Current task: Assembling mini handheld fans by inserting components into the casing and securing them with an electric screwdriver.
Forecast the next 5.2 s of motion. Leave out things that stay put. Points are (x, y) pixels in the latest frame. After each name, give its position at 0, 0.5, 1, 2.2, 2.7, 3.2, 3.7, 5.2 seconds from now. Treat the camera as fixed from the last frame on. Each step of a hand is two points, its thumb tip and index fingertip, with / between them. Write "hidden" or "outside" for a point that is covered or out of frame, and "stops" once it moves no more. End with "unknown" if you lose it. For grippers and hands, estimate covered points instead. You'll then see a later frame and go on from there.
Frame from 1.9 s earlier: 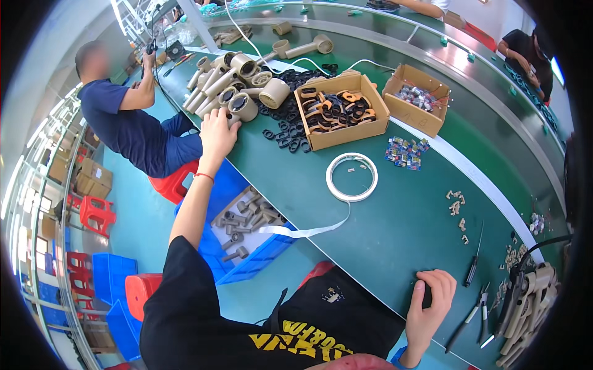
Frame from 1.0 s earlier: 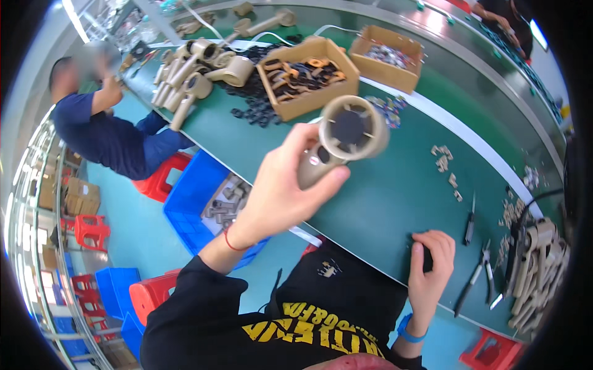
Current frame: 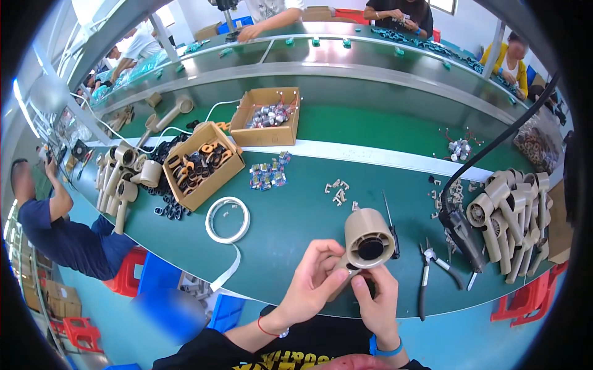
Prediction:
beige handheld fan: (361, 252) (363, 252) (376, 247) (298, 285) (314, 275) (320, 277) stops
black electric screwdriver: (461, 239) (461, 239) (461, 239) (461, 239) (489, 278) (442, 309) (437, 315) (440, 315)
left hand: (344, 271)/(341, 249) (346, 273)/(341, 247) (362, 274)/(361, 244) (336, 303)/(336, 285) (358, 313)/(337, 275) (361, 297)/(346, 276) (357, 293)/(347, 275) (354, 288)/(349, 279)
right hand: (354, 279)/(355, 264) (353, 278)/(357, 263) (374, 275)/(377, 258) (451, 249)/(470, 220) (540, 257)/(534, 245) (516, 302)/(509, 304) (512, 313)/(494, 326) (481, 337)/(480, 334)

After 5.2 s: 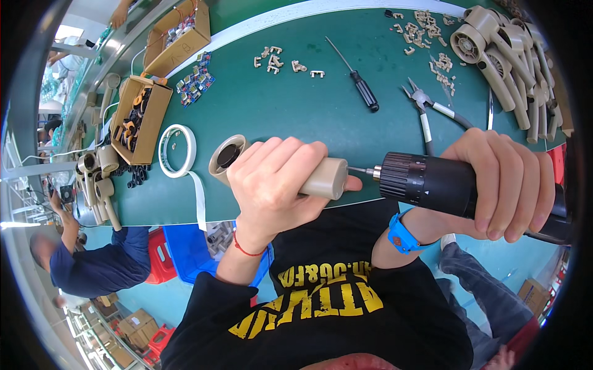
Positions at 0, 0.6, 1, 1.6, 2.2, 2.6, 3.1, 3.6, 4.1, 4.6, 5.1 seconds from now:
beige handheld fan: (283, 170) (282, 173) (286, 162) (260, 170) (280, 201) (294, 222) (309, 246) (335, 240) (337, 230) (339, 231) (342, 226)
black electric screwdriver: (463, 190) (462, 188) (501, 168) (466, 104) (453, 90) (450, 80) (472, 103) (505, 128) (484, 179) (483, 193) (492, 173)
left hand: (335, 169)/(318, 159) (337, 173)/(316, 161) (341, 168)/(312, 146) (285, 179)/(268, 140) (213, 165)/(199, 128) (234, 282)/(268, 274) (308, 269)/(315, 250) (358, 239)/(357, 235) (368, 247)/(370, 220) (373, 246)/(371, 220) (378, 242)/(371, 219)
right hand: (531, 232)/(528, 226) (538, 222)/(523, 224) (544, 191)/(527, 184) (515, 116)/(446, 46) (496, 113)/(406, 67) (498, 92)/(407, 53) (524, 149)/(412, 65) (557, 175)/(489, 72) unknown

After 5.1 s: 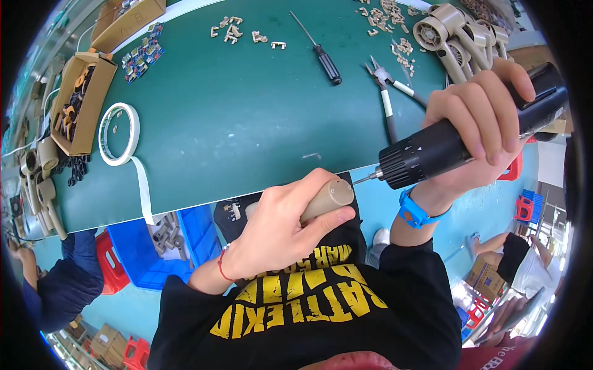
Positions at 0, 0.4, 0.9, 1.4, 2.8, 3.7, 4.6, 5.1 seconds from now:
beige handheld fan: (308, 203) (308, 205) (310, 206) (306, 202) (300, 207) (292, 207) (287, 216) (289, 219)
black electric screwdriver: (468, 137) (462, 140) (458, 140) (455, 140) (441, 143) (433, 157) (429, 182) (435, 194)
left hand: (349, 215)/(338, 192) (349, 216)/(334, 194) (349, 216)/(333, 197) (346, 214)/(331, 193) (340, 220)/(324, 195) (337, 215)/(314, 198) (336, 228)/(318, 207) (344, 232)/(318, 212)
right hand: (537, 103)/(528, 98) (531, 98)/(526, 99) (522, 84)/(517, 101) (521, 91)/(513, 95) (510, 96)/(500, 97) (517, 129)/(498, 121) (532, 154)/(517, 158) (529, 178)/(519, 176)

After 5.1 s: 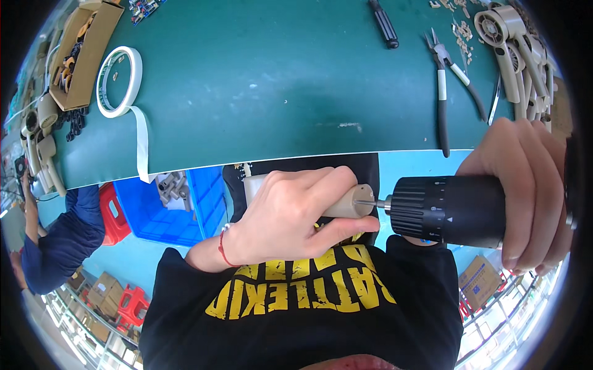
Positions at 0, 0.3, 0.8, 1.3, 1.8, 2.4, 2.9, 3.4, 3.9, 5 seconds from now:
beige handheld fan: (310, 198) (311, 196) (311, 199) (311, 200) (311, 200) (313, 196) (317, 197) (248, 183) (218, 55) (194, 56)
black electric screwdriver: (477, 211) (478, 206) (478, 191) (477, 184) (474, 191) (478, 180) (508, 159) (491, 89) (484, 68) (481, 78)
left hand: (370, 224)/(345, 196) (369, 224)/(339, 198) (368, 228)/(343, 199) (369, 227)/(340, 202) (361, 224)/(343, 190) (363, 225)/(343, 192) (367, 225)/(348, 196) (330, 220)/(334, 169) (334, 43)/(305, 12) unknown

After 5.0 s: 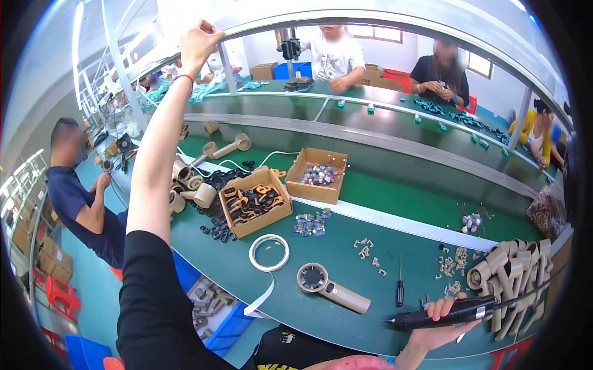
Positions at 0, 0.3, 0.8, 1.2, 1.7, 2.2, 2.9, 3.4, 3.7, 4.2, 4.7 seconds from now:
beige handheld fan: (330, 289) (330, 289) (330, 289) (330, 289) (330, 289) (330, 289) (326, 288) (334, 322) (335, 325) (331, 323) (331, 322)
black electric screwdriver: (447, 314) (445, 316) (445, 314) (449, 323) (462, 330) (445, 344) (448, 344) (436, 342) (432, 344) (431, 344) (434, 339)
small silver magnetizer ring: hidden hidden (238, 47) (319, 202) (366, 312) (376, 323) (392, 326) (376, 329) (371, 331) (373, 331) (377, 324)
left hand: (220, 31)/(212, 31) (224, 34)/(215, 35) (247, 48)/(237, 46) (318, 206)/(319, 201) (355, 317)/(365, 305) (368, 331)/(377, 316) (346, 312)/(359, 292) (341, 352)/(358, 320) (344, 357)/(360, 324) (345, 352)/(358, 322) (345, 351)/(358, 322)
right hand: (477, 315)/(463, 293) (478, 319)/(463, 295) (477, 318)/(464, 294) (484, 325)/(473, 303) (500, 339)/(520, 314) (500, 342)/(499, 337) (489, 354)/(485, 337) (492, 335)/(485, 333) (488, 337)/(477, 336) (486, 341)/(472, 344) unknown

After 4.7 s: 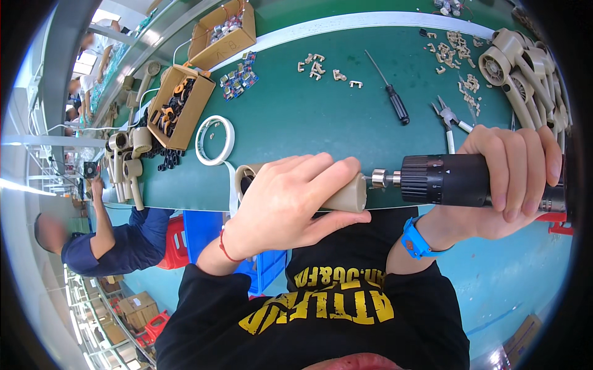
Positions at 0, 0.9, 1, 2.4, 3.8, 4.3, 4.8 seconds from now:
beige handheld fan: (308, 190) (326, 184) (326, 183) (322, 179) (317, 185) (320, 183) (322, 182)
black electric screwdriver: (483, 173) (485, 154) (486, 154) (478, 148) (477, 189) stops
small silver magnetizer ring: (379, 166) (381, 141) (381, 140) (379, 134) (378, 194) (382, 193) (387, 191)
left hand: (358, 222)/(351, 172) (364, 172)/(372, 128) (365, 170)/(373, 128) (364, 137)/(372, 135) (359, 209)/(355, 168) (359, 206)/(357, 169) (363, 204)/(360, 168)

